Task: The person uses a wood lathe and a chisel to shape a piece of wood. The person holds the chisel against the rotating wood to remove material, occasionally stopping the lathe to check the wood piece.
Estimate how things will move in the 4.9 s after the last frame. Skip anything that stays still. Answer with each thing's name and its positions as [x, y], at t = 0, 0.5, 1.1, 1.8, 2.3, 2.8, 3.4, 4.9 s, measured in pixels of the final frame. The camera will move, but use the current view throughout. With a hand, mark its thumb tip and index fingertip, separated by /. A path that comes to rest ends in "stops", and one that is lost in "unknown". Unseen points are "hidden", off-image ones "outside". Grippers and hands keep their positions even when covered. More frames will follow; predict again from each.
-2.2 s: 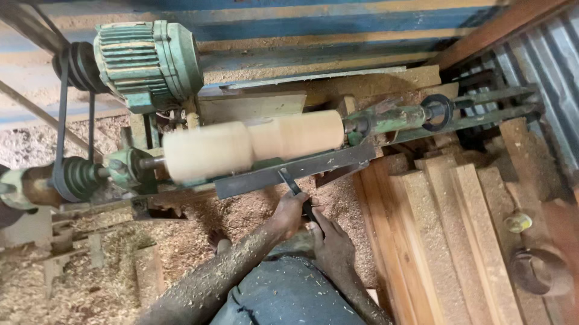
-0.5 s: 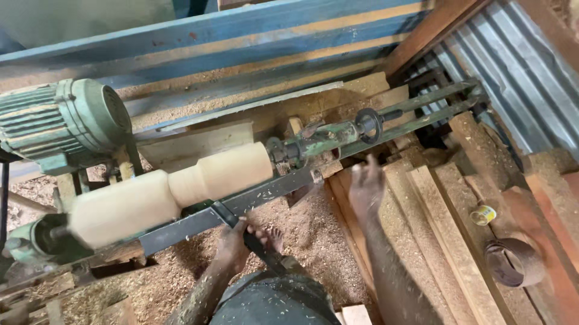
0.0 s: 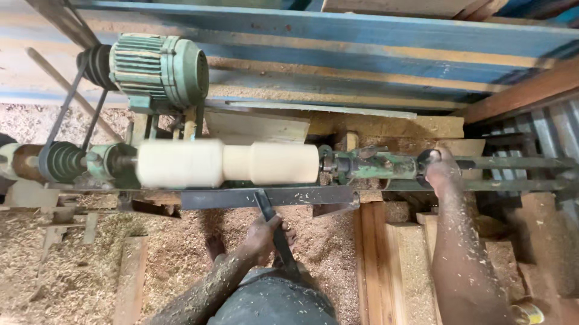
dark metal chisel: [274, 229] [267, 228] [256, 218] [268, 217] [275, 217] [255, 214] [254, 213] [267, 213]
black tailstock handwheel: [431, 168] [419, 169] stops
left hand: [277, 215]/[281, 217] [266, 208]/[273, 216] [256, 203]/[262, 212] [268, 204]/[271, 214] [276, 203]/[279, 213] [257, 205]/[260, 211] [255, 204]/[260, 211] [268, 206]/[274, 211]
right hand: [432, 153]/[438, 150] [271, 246]/[260, 253] [245, 244]/[255, 235] [259, 248]/[262, 245] [262, 247]/[267, 242] [248, 243]/[256, 234] [245, 242]/[257, 232] [257, 240]/[259, 240]

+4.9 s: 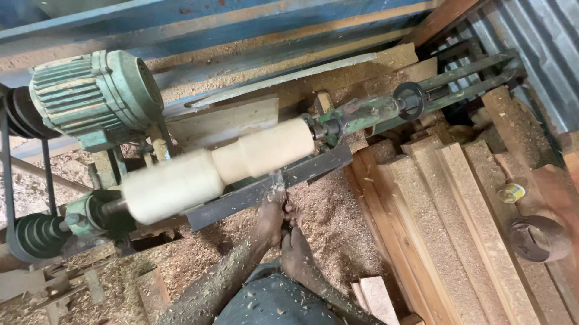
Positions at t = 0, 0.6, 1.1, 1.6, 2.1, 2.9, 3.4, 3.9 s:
dark metal chisel: [283, 204] [273, 211] [271, 210] [280, 206] [294, 200] [296, 200] [272, 211] [262, 211]
left hand: [282, 196]/[290, 198] [268, 200]/[277, 207] [268, 198]/[276, 207] [278, 196]/[283, 207] [292, 188]/[299, 197] [293, 188]/[302, 194] [268, 200]/[276, 209] [258, 203]/[267, 217]
right hand: [286, 233]/[286, 231] [275, 240]/[281, 228] [272, 240]/[282, 224] [280, 235]/[284, 228] [295, 230]/[295, 226] [297, 230]/[297, 223] [272, 237]/[278, 229] [261, 245]/[266, 236]

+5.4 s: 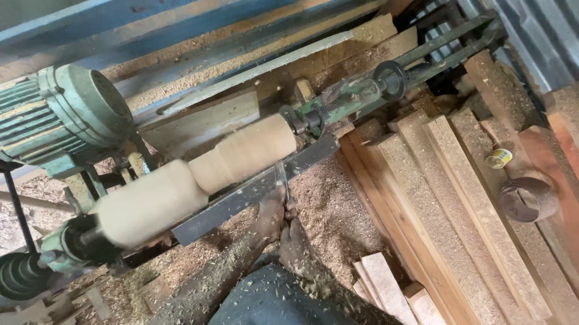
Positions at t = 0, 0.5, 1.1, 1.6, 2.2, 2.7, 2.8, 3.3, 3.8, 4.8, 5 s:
dark metal chisel: [285, 193] [296, 187] [308, 178] [331, 168] [323, 171] [315, 174] [312, 174] [306, 177] [299, 182] [285, 190] [281, 194]
left hand: [282, 188]/[289, 195] [290, 178]/[301, 190] [305, 170]/[312, 177] [322, 155]/[332, 155] [323, 164]/[327, 167] [319, 171]/[321, 172] [320, 176]/[321, 176] [308, 181]/[310, 182] [309, 192]/[302, 186] [288, 184]/[292, 183] [284, 184]/[288, 185]
right hand: [289, 225]/[292, 220] [295, 219]/[296, 215] [311, 207]/[306, 208] [343, 192]/[343, 178] [342, 185]/[339, 178] [334, 190]/[332, 185] [333, 191]/[330, 188] [324, 195]/[320, 191] [315, 201]/[313, 197] [298, 215]/[292, 208] [298, 213]/[296, 204]

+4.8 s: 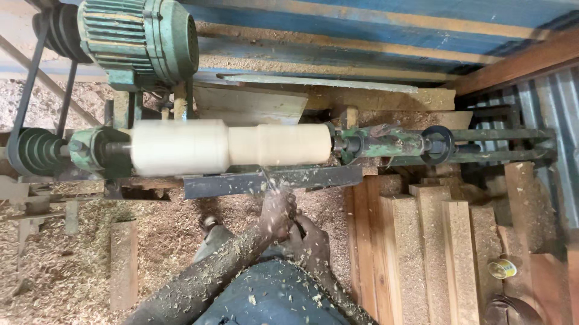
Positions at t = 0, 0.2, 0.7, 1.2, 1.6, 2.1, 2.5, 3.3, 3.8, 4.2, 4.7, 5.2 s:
dark metal chisel: [285, 200] [280, 202] [283, 215] [311, 227] [347, 215] [343, 204] [333, 201] [318, 197] [310, 197] [303, 199] [293, 199] [284, 200]
left hand: [290, 196]/[293, 198] [286, 194]/[289, 198] [285, 192]/[287, 202] [312, 200]/[314, 206] [346, 189]/[351, 195] [342, 184]/[348, 190] [331, 183]/[339, 190] [330, 199]/[328, 200] [314, 202]/[312, 198] [309, 196]/[308, 197] [300, 197]/[298, 197] [293, 192]/[295, 192]
right hand: [287, 228]/[285, 220] [288, 227]/[290, 218] [391, 185]/[401, 179] [446, 128]/[451, 137] [372, 219]/[377, 204] [355, 224]/[352, 216] [346, 223]/[345, 217] [334, 224]/[334, 217] [325, 223]/[326, 212] [316, 222]/[318, 210] [302, 225]/[307, 220] [294, 227]/[298, 217]

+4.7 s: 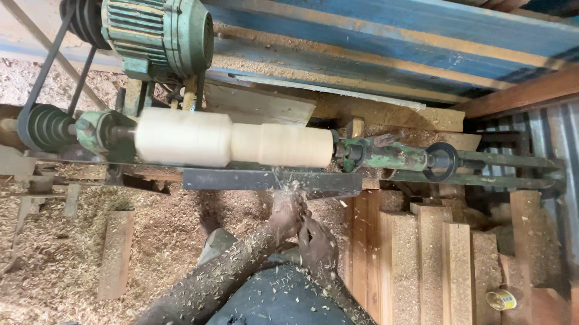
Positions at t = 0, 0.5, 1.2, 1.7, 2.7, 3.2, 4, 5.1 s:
dark metal chisel: [292, 203] [284, 203] [275, 202] [308, 207] [324, 209] [316, 209] [303, 206] [293, 205]
left hand: [300, 202]/[298, 202] [293, 196]/[295, 196] [282, 184]/[286, 197] [310, 195]/[318, 198] [326, 206]/[326, 205] [318, 206]/[317, 205] [309, 196]/[312, 201] [303, 204]/[301, 207]
right hand: [300, 230]/[305, 225] [291, 231]/[296, 221] [281, 230]/[283, 228] [318, 231]/[315, 228] [337, 232]/[335, 227] [330, 232]/[331, 221] [323, 226]/[305, 225] [314, 227]/[300, 216]

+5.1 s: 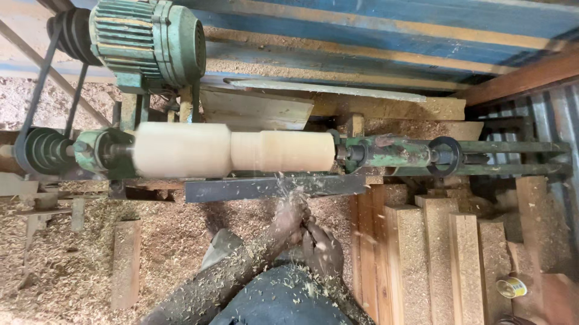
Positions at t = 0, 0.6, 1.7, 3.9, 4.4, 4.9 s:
dark metal chisel: [296, 209] [285, 210] [265, 210] [312, 204] [320, 207] [333, 221]
left hand: [306, 206]/[304, 209] [290, 200]/[299, 201] [262, 196]/[273, 210] [316, 192]/[319, 206] [321, 200]/[327, 208] [334, 198]/[337, 206]
right hand: [317, 233]/[302, 222] [274, 246]/[265, 225] [253, 238]/[262, 228] [301, 234]/[305, 227] [307, 241]/[311, 235] [339, 247]/[345, 230]

